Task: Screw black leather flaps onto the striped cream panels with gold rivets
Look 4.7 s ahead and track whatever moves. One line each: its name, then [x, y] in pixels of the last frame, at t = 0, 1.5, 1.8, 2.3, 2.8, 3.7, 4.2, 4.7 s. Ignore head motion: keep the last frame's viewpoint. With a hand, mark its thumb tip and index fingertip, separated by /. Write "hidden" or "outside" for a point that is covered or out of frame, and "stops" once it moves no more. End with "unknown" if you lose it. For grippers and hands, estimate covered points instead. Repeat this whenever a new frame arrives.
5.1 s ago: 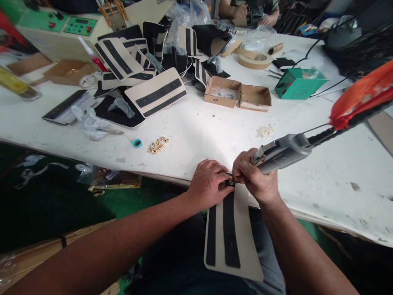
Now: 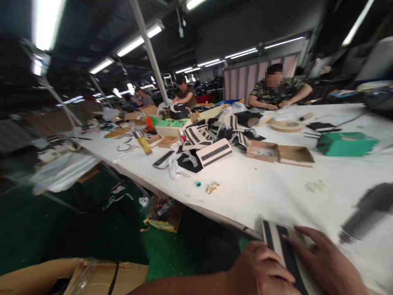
cream panel with black stripes and black backing: [286, 261] [225, 240] [221, 230] [253, 234] [286, 251] [329, 276] outside [331, 294]
gold rivet fitting: hidden hidden [222, 185] [256, 219] [288, 237] [321, 245] hidden hidden
left hand: outside [222, 221]/[228, 222] [219, 213]/[223, 212] [254, 224]/[256, 222] [295, 255]/[289, 239] [333, 279]/[315, 244] [329, 263]/[322, 250] [334, 244]/[317, 226]
right hand: [300, 245]/[301, 238] [226, 185]/[226, 184] [228, 184]/[229, 185] [264, 225]/[262, 224] [298, 249]/[294, 244] [324, 288]/[337, 253] [356, 268]/[333, 262] [342, 251]/[332, 259]

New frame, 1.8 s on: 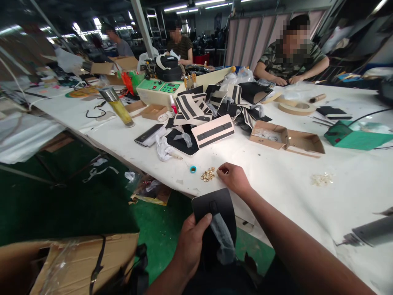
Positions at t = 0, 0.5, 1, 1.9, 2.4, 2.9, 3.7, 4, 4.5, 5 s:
cream panel with black stripes and black backing: [218, 229] [260, 240] [300, 263] outside outside outside [308, 278] [307, 277] [309, 279] [309, 281]
gold rivet fitting: [217, 170] [265, 223] [304, 248] [348, 264] hidden hidden hidden hidden hidden hidden
left hand: [218, 211]/[220, 205] [264, 230]/[261, 221] [315, 273]/[301, 245] outside/[334, 256] [354, 283]/[338, 261] [346, 249]/[321, 223] [317, 234]/[316, 217] [317, 233]/[318, 218] [317, 234]/[317, 213] [316, 241]/[324, 232]
right hand: [225, 170]/[225, 171] [275, 231]/[272, 229] [315, 262]/[311, 255] outside/[373, 280] [388, 294]/[348, 273] [353, 257]/[333, 257] [332, 243]/[329, 249] [330, 242]/[326, 246] [330, 241]/[332, 249] [331, 240]/[327, 245]

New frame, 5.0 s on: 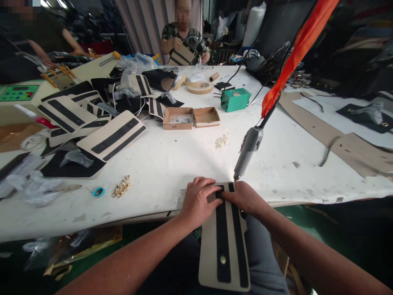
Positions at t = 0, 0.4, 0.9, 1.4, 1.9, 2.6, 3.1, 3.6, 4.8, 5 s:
cream panel with black stripes and black backing: [223, 235] [223, 229] [223, 220] [221, 219] [222, 219] [222, 219] [222, 222] [224, 235] stops
small gold screw: hidden hidden hidden hidden hidden hidden [231, 152] hidden [222, 195] [222, 195]
right hand: [230, 193]/[231, 197] [242, 188]/[247, 196] [235, 139]/[235, 138] [232, 139]/[232, 139] [233, 141]/[232, 139] [231, 142]/[230, 143] [236, 150]/[237, 151] [249, 150]/[248, 153] [228, 194]/[231, 196] [227, 193]/[230, 197]

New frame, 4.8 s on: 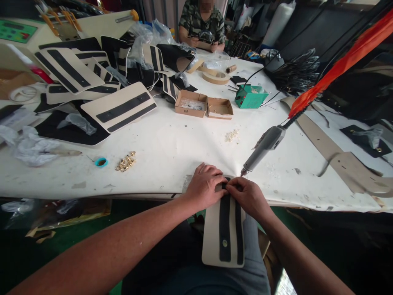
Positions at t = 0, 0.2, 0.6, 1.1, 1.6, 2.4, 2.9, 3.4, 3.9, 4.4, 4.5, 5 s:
grey hanging electric screwdriver: [263, 148] [263, 148] [263, 148] [263, 148] [273, 150] [274, 159] [269, 157] [261, 156] [248, 166] [273, 146] [276, 143] [289, 139]
cream panel with black stripes and black backing: [223, 223] [224, 223] [224, 222] [224, 220] [225, 222] [226, 221] [226, 221] [224, 223] [229, 221] [227, 217] [225, 217] [224, 210]
left hand: [234, 190]/[233, 182] [234, 190]/[233, 182] [233, 190]/[233, 181] [234, 190]/[233, 182] [234, 191]/[233, 181] [235, 192]/[232, 183] [234, 191]/[233, 183] [234, 190]/[233, 184] [237, 199]/[233, 187] [235, 197]/[231, 185] [233, 195]/[231, 184] [226, 186]/[230, 178]
right hand: [233, 185]/[234, 188] [233, 185]/[233, 188] [232, 183]/[234, 186] [262, 165]/[266, 166] [259, 144]/[260, 152] [249, 162]/[256, 173] [245, 162]/[249, 171] [236, 167]/[239, 169] [238, 175]/[244, 175] unknown

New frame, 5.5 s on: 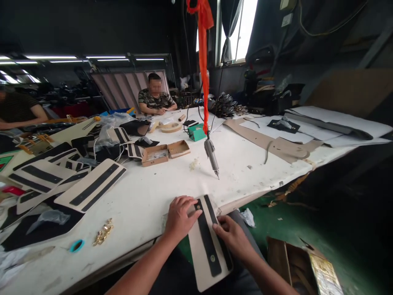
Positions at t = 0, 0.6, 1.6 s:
cream panel with black stripes and black backing: [208, 241] [212, 234] [189, 239]
small gold screw: [198, 207] [202, 199] hidden
left hand: [204, 209]/[204, 201] [190, 221]/[185, 211] [189, 227]/[195, 217]
right hand: [220, 223]/[222, 223] [227, 217]/[226, 217] [193, 217]/[192, 213]

